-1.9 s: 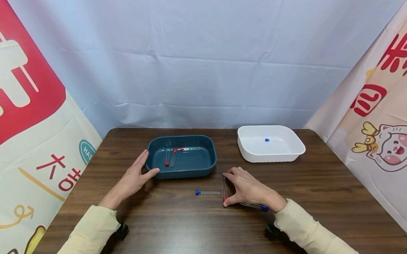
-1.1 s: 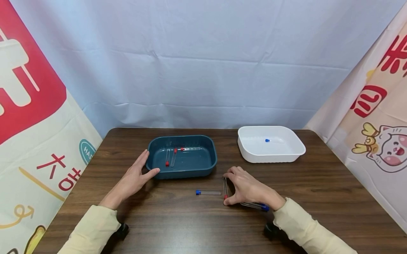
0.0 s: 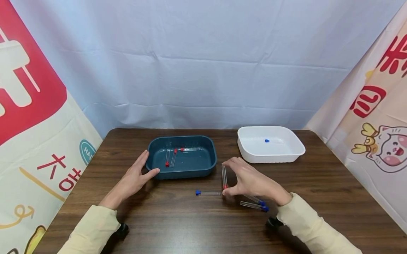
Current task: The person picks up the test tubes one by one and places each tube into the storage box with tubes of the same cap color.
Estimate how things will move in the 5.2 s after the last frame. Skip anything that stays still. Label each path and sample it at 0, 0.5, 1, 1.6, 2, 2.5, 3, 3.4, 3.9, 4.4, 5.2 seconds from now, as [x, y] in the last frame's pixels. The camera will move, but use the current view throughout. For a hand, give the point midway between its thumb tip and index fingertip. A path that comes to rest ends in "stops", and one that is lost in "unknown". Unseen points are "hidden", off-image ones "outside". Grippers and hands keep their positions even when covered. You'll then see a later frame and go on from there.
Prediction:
red-capped test tube: [225, 177] [220, 169] [212, 161] [202, 152] [195, 149] [188, 150] [184, 153] [182, 154] [181, 153] [180, 153] [180, 160]
right hand: [227, 178] [222, 170] [214, 162] [205, 153] [198, 149] [192, 150] [188, 152] [186, 153] [185, 153] [184, 153] [186, 150]

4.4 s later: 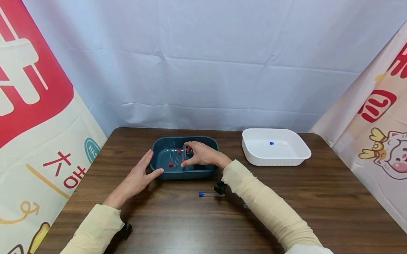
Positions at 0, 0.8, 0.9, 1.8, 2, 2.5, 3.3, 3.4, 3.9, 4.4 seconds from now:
right hand: [188, 154] [190, 150] [192, 149] [208, 152] [212, 154] [222, 161] [250, 164] [253, 165] [273, 167] [294, 163]

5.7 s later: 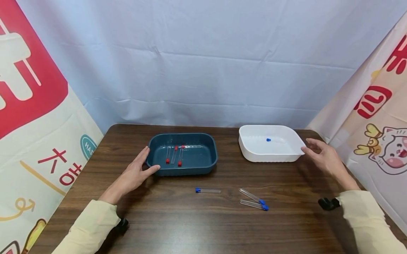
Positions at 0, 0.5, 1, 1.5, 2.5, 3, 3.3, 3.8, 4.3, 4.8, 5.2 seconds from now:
white storage box: [272, 143] [272, 143] [272, 143] [269, 144] [265, 149] [264, 152] [264, 154] [263, 157] stops
left hand: [159, 156] [159, 156] [159, 156] [159, 156] [159, 156] [159, 156] [158, 155] [162, 155] [184, 170] [202, 185] [205, 186]
right hand: [309, 143] [305, 141] [302, 142] [300, 145] [296, 152] [297, 156] [297, 158] [296, 161] stops

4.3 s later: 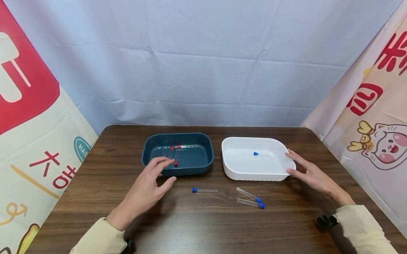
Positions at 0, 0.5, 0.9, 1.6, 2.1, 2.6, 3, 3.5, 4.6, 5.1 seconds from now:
blue-capped test tube: [205, 190] [205, 190] [205, 190] [205, 190] [205, 190] [206, 191] [206, 193] [207, 197] [209, 200] [207, 200]
left hand: [180, 170] [198, 184] [202, 185] [204, 188] [207, 190] [207, 192] [208, 196] [210, 200] [215, 196] [216, 197]

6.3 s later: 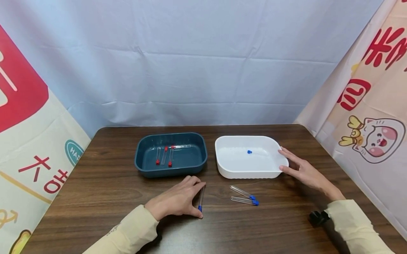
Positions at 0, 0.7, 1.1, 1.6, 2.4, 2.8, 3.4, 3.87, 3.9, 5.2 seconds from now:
blue-capped test tube: [202, 198] [202, 196] [201, 196] [202, 195] [213, 185] [219, 169] [235, 156] [243, 149] stops
left hand: [209, 199] [209, 196] [208, 197] [209, 197] [219, 186] [226, 171] [241, 157] [249, 150] stops

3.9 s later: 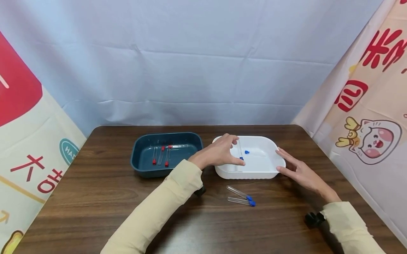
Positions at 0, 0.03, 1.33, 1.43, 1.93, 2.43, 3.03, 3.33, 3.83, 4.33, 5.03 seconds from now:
blue-capped test tube: [240, 150] [240, 150] [243, 151] [243, 151] [240, 160] stops
left hand: [246, 151] [247, 150] [249, 151] [249, 151] [249, 149] [246, 146] [246, 155] [244, 163] [239, 178] [239, 191] [239, 196]

